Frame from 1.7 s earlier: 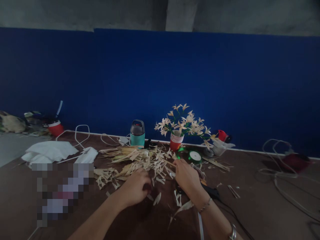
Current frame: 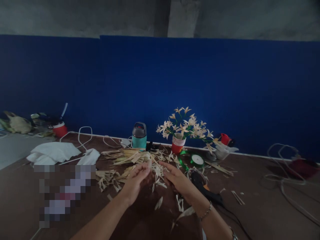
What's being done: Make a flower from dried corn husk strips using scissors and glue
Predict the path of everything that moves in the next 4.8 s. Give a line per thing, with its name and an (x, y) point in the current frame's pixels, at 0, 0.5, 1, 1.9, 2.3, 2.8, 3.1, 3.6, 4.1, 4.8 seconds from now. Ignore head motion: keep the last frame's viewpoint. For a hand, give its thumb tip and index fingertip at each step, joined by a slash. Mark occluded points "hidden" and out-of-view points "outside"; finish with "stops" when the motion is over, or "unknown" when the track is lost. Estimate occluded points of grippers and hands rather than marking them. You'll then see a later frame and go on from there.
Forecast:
thin wooden stick: (160, 167) (183, 153) (151, 170) (152, 172) (156, 173) (162, 166) (167, 167) (151, 172) (151, 170) (168, 162)
small corn husk petal: (150, 165) (149, 169) (152, 172) (150, 172) (150, 170) (155, 174) (149, 173) (146, 169) (153, 174) (150, 178)
left hand: (150, 170)/(151, 170) (150, 169)/(149, 174) (151, 173)/(154, 176) (150, 172)/(152, 173) (149, 172)/(150, 178) (151, 174)/(153, 175) (148, 174)/(151, 166) (148, 169)/(149, 173) (154, 175)/(156, 176) (150, 180)/(149, 185)
right hand: (162, 172)/(159, 163) (180, 156)/(176, 153) (157, 178)/(150, 170) (157, 177)/(153, 167) (166, 182)/(154, 166) (160, 175)/(162, 179) (161, 170)/(165, 176) (156, 174)/(153, 170) (156, 176)/(150, 170) (170, 171)/(167, 164)

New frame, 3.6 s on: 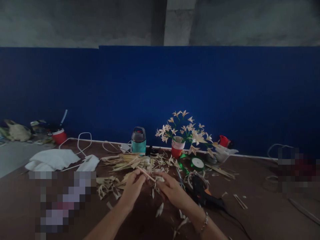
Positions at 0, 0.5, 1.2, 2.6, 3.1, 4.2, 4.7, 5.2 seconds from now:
thin wooden stick: (151, 177) (151, 176) (168, 166) (166, 162) (181, 159) (170, 173) (168, 171) (152, 178)
small corn husk petal: (146, 175) (153, 179) (150, 184) (141, 205) stops
left hand: (148, 174)/(149, 179) (154, 181)/(156, 182) (150, 186)/(150, 191) (150, 179)/(151, 184) (151, 177)/(152, 181) (153, 187)/(156, 181) (153, 186)/(156, 189) (151, 178)/(152, 183)
right hand: (156, 179)/(153, 175) (156, 182)/(150, 175) (170, 175)/(167, 168) (165, 169)/(165, 173) (175, 162)/(176, 171) (161, 176)/(166, 182) (158, 177)/(164, 184) (154, 183)/(150, 174)

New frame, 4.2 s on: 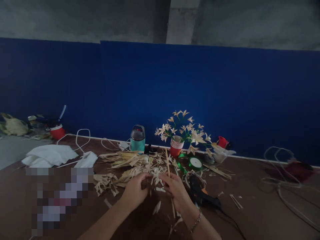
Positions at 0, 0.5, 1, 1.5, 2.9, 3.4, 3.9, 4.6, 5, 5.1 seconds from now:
thin wooden stick: (169, 171) (167, 170) (150, 176) (161, 166) (156, 179) (161, 171) (160, 164) (162, 168) stops
left hand: (151, 185)/(154, 179) (150, 184)/(153, 187) (149, 176)/(150, 181) (149, 176)/(149, 182) (134, 193)/(133, 197) (153, 185)/(155, 186) (149, 173)/(149, 177) (154, 179)/(153, 183) stops
right hand: (159, 174)/(164, 181) (157, 175)/(162, 183) (152, 181)/(148, 172) (163, 178)/(157, 165) (162, 198)/(162, 199) (162, 188)/(161, 188) (160, 170)/(157, 169) (155, 179)/(157, 179) (156, 181)/(158, 183) (156, 181)/(158, 183)

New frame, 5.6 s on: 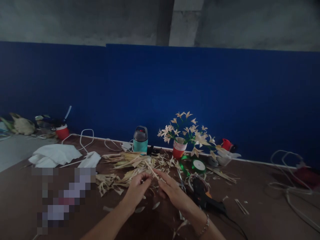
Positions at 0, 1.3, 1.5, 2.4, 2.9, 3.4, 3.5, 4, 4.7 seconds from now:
thin wooden stick: (154, 173) (158, 171) (155, 176) (151, 191) (163, 175) (165, 171) (164, 172) (165, 172) (155, 179)
small corn husk petal: (156, 205) (156, 205) (156, 205) (156, 197) (156, 192) (157, 187) (157, 187) (156, 185) (151, 177)
left hand: (153, 177)/(153, 180) (150, 175)/(149, 179) (151, 177)/(151, 180) (139, 193)/(139, 194) (152, 193)/(157, 193) (155, 188)/(155, 190) (156, 187)/(155, 190) (156, 185)/(156, 189) (152, 177)/(152, 182)
right hand: (158, 179)/(153, 172) (162, 177)/(159, 165) (155, 183)/(150, 174) (161, 205)/(159, 209) (159, 195)/(164, 199) (160, 186)/(161, 187) (160, 186)/(161, 187) (158, 185)/(159, 187) (154, 183)/(150, 175)

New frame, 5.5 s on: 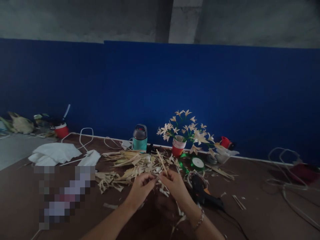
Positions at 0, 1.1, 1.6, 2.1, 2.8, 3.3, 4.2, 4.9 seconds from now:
thin wooden stick: (164, 167) (162, 167) (154, 175) (155, 175) (158, 181) (165, 174) hidden hidden
small corn husk petal: (157, 177) (156, 177) (151, 174) (151, 174) hidden hidden hidden hidden
left hand: (156, 179)/(156, 184) (156, 178)/(156, 183) (151, 174)/(152, 178) (152, 176)/(151, 182) (143, 191)/(143, 192) (139, 188)/(143, 193) (131, 178)/(136, 183) (148, 186)/(149, 185)
right hand: (158, 176)/(160, 179) (158, 176)/(159, 179) (154, 179)/(149, 172) (163, 186)/(155, 169) (172, 192)/(169, 192) (170, 177)/(170, 182) (167, 177)/(166, 176) (176, 178)/(171, 175)

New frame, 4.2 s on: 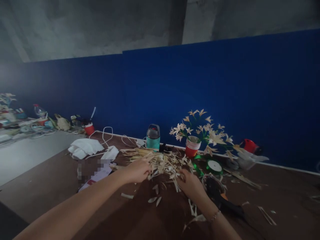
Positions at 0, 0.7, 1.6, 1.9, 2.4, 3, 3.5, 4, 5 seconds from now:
black hot glue gun: (220, 198) (220, 198) (220, 198) (220, 198) (216, 186) (212, 172) (188, 175) (186, 183) (176, 187)
narrow corn husk petal: hidden hidden (171, 168) (160, 170) (156, 165) (160, 168) (168, 180) (156, 174) (157, 175)
left hand: (145, 173)/(149, 178) (161, 183)/(161, 182) (167, 170)/(171, 170) (167, 170)/(166, 171) (158, 165)/(157, 165) (162, 166)/(161, 170) (172, 182)/(170, 186) (163, 172)/(163, 175) (161, 172)/(161, 175)
right hand: (179, 176)/(178, 175) (189, 178)/(184, 175) (178, 169)/(176, 172) (192, 167)/(186, 157) unknown

